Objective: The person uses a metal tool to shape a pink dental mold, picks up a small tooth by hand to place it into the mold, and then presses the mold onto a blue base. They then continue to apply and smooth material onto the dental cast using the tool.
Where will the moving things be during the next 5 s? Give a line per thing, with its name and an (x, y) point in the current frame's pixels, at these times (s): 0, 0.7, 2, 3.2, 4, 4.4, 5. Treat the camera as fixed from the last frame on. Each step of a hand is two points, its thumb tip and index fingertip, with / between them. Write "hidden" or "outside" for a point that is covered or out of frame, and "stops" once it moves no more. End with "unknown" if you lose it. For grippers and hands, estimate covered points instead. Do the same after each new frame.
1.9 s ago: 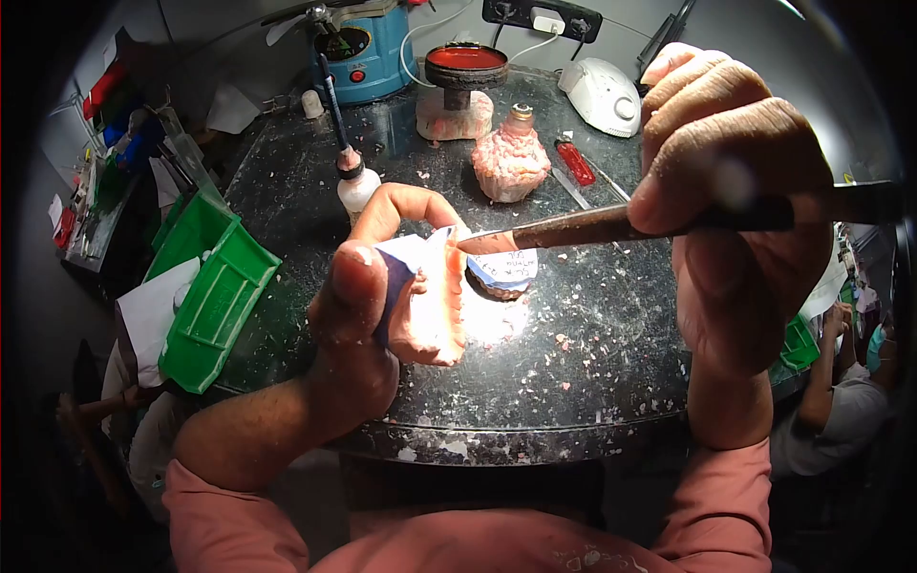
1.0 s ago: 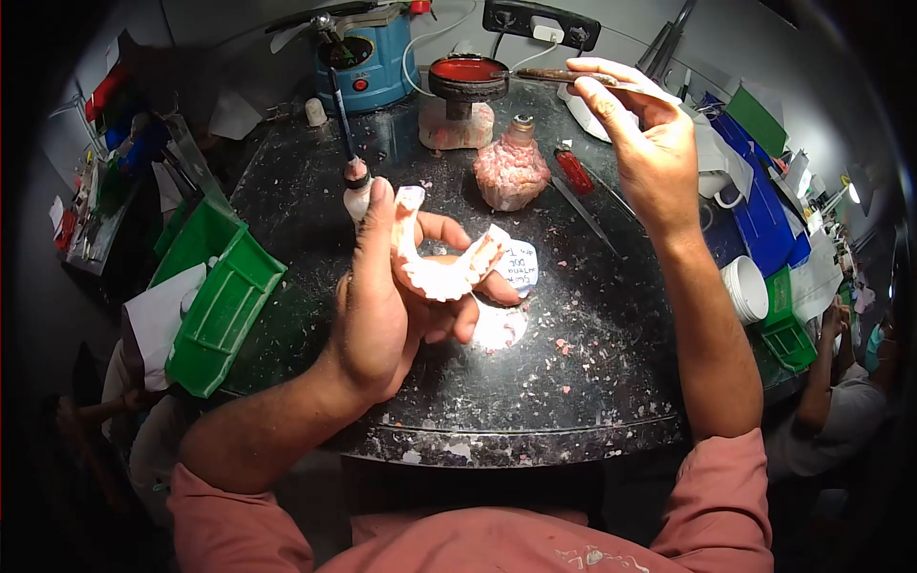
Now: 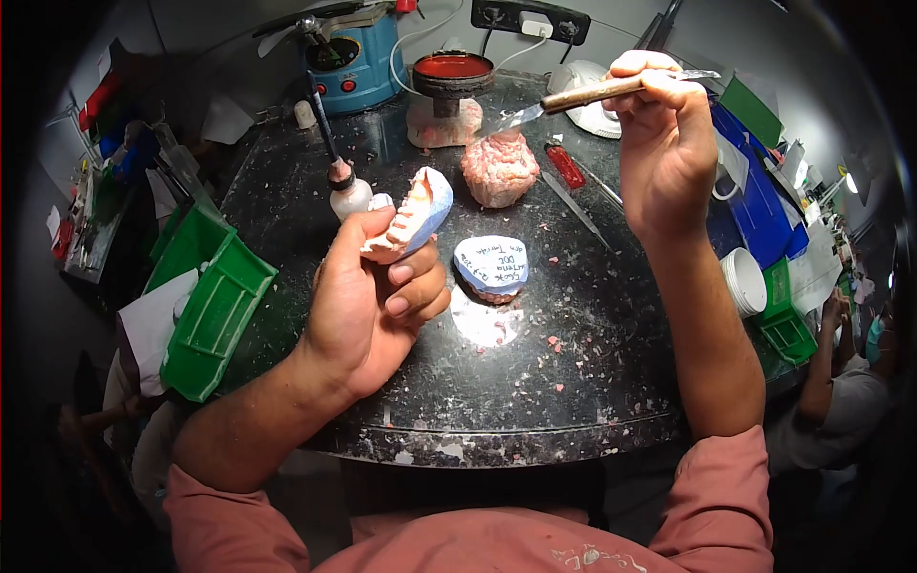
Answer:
pink and blue horseshoe-shaped dental cast: (413, 215) (415, 215) (414, 214) (483, 253) (436, 245) (447, 238) (436, 219)
metal wax knife with brown handle: (609, 89) (573, 125) (584, 136) (573, 67) (611, 95) (609, 97) (565, 123)
left hand: (389, 207)/(401, 243) (384, 185)/(421, 218) (383, 189)/(414, 220) (487, 274)/(499, 243) (470, 268)/(473, 229) (469, 267)/(467, 201) (471, 292)/(447, 159)
right hand: (663, 81)/(630, 75) (614, 114)/(588, 97) (635, 146)/(591, 110) (580, 76)/(570, 60) (649, 87)/(616, 85) (644, 90)/(613, 88) (637, 90)/(596, 94)

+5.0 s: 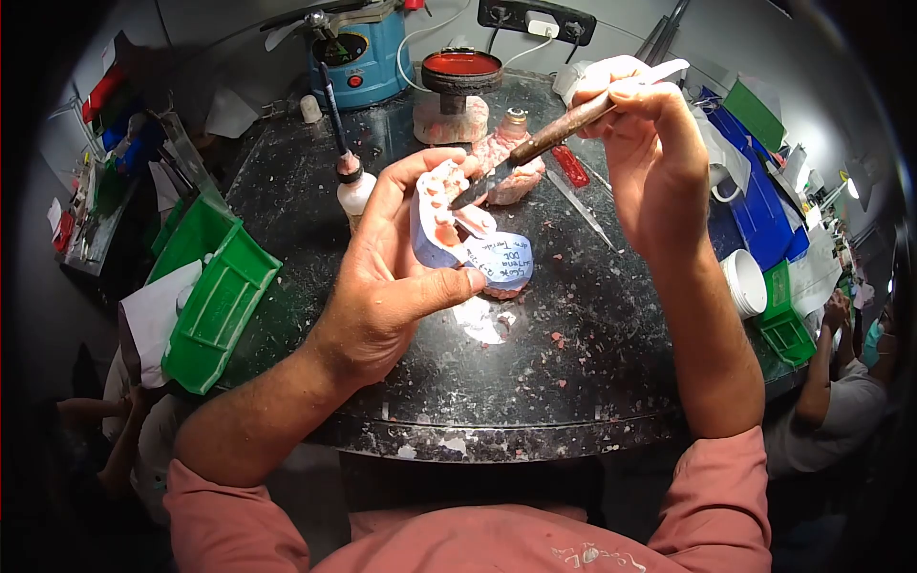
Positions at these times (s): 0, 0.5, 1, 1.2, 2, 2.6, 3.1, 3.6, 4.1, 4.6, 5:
pink and blue horseshoe-shaped dental cast: (446, 212) (448, 213) (448, 216) (448, 216) (459, 222) (467, 226) (472, 231) (463, 233) stops
metal wax knife with brown handle: (573, 122) (569, 138) (573, 145) (585, 152) (597, 160) (591, 63) (568, 70) (610, 82) (583, 143) (579, 145) (571, 143)
right hand: (644, 92)/(604, 94) (633, 113)/(586, 104) (630, 120)/(590, 111) (644, 127)/(593, 115) (681, 180)/(621, 115) (618, 73)/(602, 60) (577, 87)/(566, 69) (642, 73)/(621, 69) (670, 103)/(610, 87) (657, 112)/(599, 97) (652, 113)/(595, 98)

